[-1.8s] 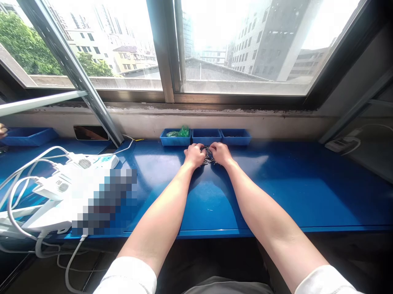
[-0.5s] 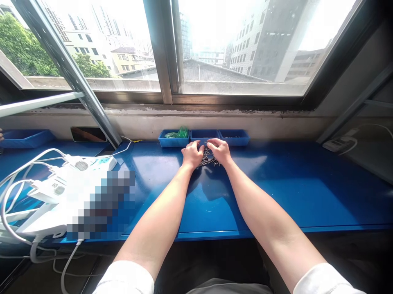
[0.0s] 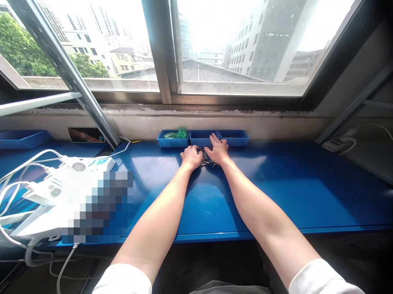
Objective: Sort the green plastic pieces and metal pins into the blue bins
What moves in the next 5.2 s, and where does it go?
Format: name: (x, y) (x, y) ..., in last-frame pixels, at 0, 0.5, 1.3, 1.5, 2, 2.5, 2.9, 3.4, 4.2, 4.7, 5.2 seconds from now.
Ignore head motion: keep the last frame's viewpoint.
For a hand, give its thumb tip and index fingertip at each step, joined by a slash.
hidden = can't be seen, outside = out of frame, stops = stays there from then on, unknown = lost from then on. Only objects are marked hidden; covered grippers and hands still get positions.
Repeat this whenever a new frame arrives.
left hand: (201, 151)/(199, 149) (202, 152)/(200, 150) (204, 154)/(203, 153) (204, 149)/(206, 148) (199, 147)/(202, 149) (199, 147)/(202, 149) (199, 147)/(200, 147) (205, 154)/(202, 151) (205, 155)/(206, 155) (205, 155)/(205, 152) (208, 151)/(209, 149)
right hand: (206, 148)/(209, 136) (214, 147)/(214, 139) (208, 151)/(207, 154) (207, 147)/(206, 150) (207, 145)/(207, 146) (209, 146)/(207, 145) (218, 143)/(220, 135) (212, 149)/(212, 143) (206, 153)/(205, 153) (206, 151)/(206, 153) (206, 144)/(206, 144)

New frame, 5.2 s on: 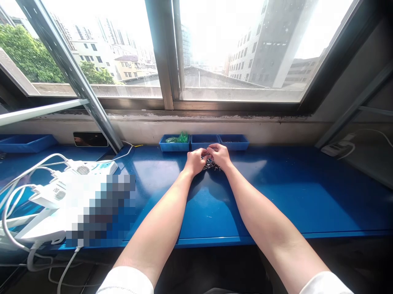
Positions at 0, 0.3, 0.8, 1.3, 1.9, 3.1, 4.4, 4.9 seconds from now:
left hand: (208, 155)/(209, 153) (204, 152)/(206, 153) (202, 149)/(201, 147) (201, 155)/(204, 154) (203, 157)/(204, 158) (202, 151)/(203, 148) (205, 159)/(207, 158) (206, 159)/(207, 158)
right hand: (207, 148)/(207, 148) (207, 148)/(207, 155) (210, 147)/(208, 146) (211, 154)/(213, 140) (210, 157)/(209, 155) (214, 146)/(213, 147) (208, 156)/(207, 153) (208, 156)/(207, 154)

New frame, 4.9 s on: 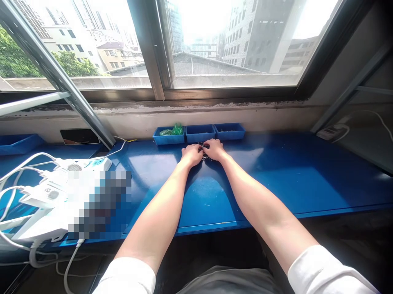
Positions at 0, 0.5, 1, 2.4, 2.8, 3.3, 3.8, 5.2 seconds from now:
metal pin: hidden hidden (202, 144) (218, 132) hidden hidden hidden hidden
left hand: (202, 150)/(203, 149) (202, 150)/(203, 148) (200, 145)/(202, 143) (199, 148)/(200, 145) (199, 148)/(200, 145) (201, 149)/(202, 148) (201, 147)/(201, 144) (197, 144)/(195, 141)
right hand: (204, 147)/(203, 146) (204, 149)/(203, 147) (202, 144)/(202, 146) (217, 137)/(220, 128) (216, 138)/(223, 125) (204, 148)/(204, 148) (205, 143)/(204, 146) (208, 139)/(209, 128)

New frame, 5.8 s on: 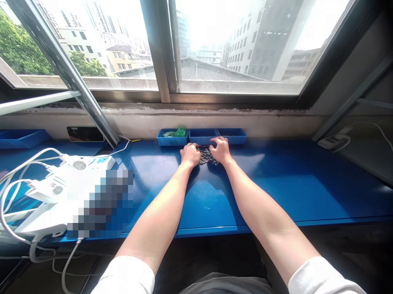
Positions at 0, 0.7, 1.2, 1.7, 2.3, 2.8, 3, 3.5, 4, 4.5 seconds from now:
metal pin: hidden hidden (205, 146) (206, 146) (218, 138) hidden hidden hidden hidden hidden
left hand: (197, 149)/(199, 147) (199, 152)/(203, 150) (202, 149)/(203, 147) (201, 147)/(205, 149) (198, 147)/(198, 142) (200, 149)/(199, 144) (207, 153)/(202, 146) (215, 164)/(206, 147) (210, 154)/(202, 140) (203, 147)/(205, 146)
right hand: (212, 145)/(210, 141) (206, 151)/(207, 152) (208, 145)/(207, 148) (209, 140)/(207, 147) (219, 139)/(219, 134) (219, 141)/(218, 137) (211, 148)/(208, 144) (209, 150)/(208, 153) (211, 141)/(209, 143) (207, 146)/(206, 144)

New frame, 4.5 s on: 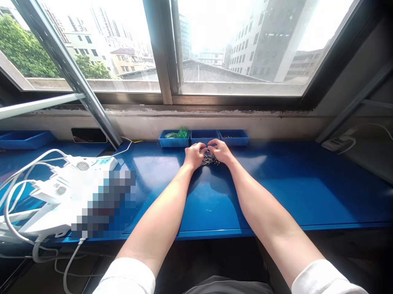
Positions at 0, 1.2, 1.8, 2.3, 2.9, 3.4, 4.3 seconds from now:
left hand: (205, 149)/(207, 147) (199, 149)/(198, 148) (207, 152)/(201, 148) (214, 163)/(206, 150) (204, 150)/(206, 146) (203, 148)/(205, 151) (199, 150)/(200, 149)
right hand: (209, 147)/(207, 145) (219, 145)/(222, 135) (218, 146)/(217, 142) (212, 152)/(211, 152) (208, 148)/(206, 146) (207, 145)/(206, 149) (210, 150)/(213, 136)

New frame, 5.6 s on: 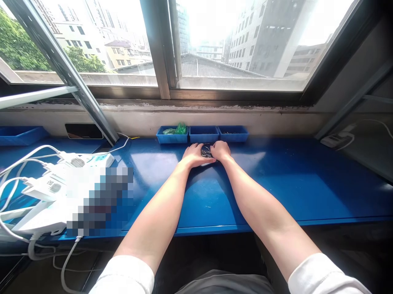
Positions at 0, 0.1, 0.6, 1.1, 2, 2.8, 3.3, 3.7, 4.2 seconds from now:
metal pin: hidden hidden (207, 142) (206, 143) (216, 130) hidden hidden hidden hidden
left hand: (213, 160)/(204, 144) (213, 158)/(205, 142) (207, 147)/(208, 145) (204, 144)/(204, 146) (200, 144)/(198, 142) (214, 161)/(206, 145) (213, 162)/(206, 145) (213, 162)/(206, 145) (206, 146)/(208, 143)
right hand: (211, 146)/(212, 149) (211, 142)/(211, 144) (209, 141)/(208, 143) (209, 139)/(207, 143) (216, 139)/(216, 131) (210, 146)/(206, 142) (213, 147)/(209, 145) (212, 147)/(211, 147) (207, 141)/(206, 141)

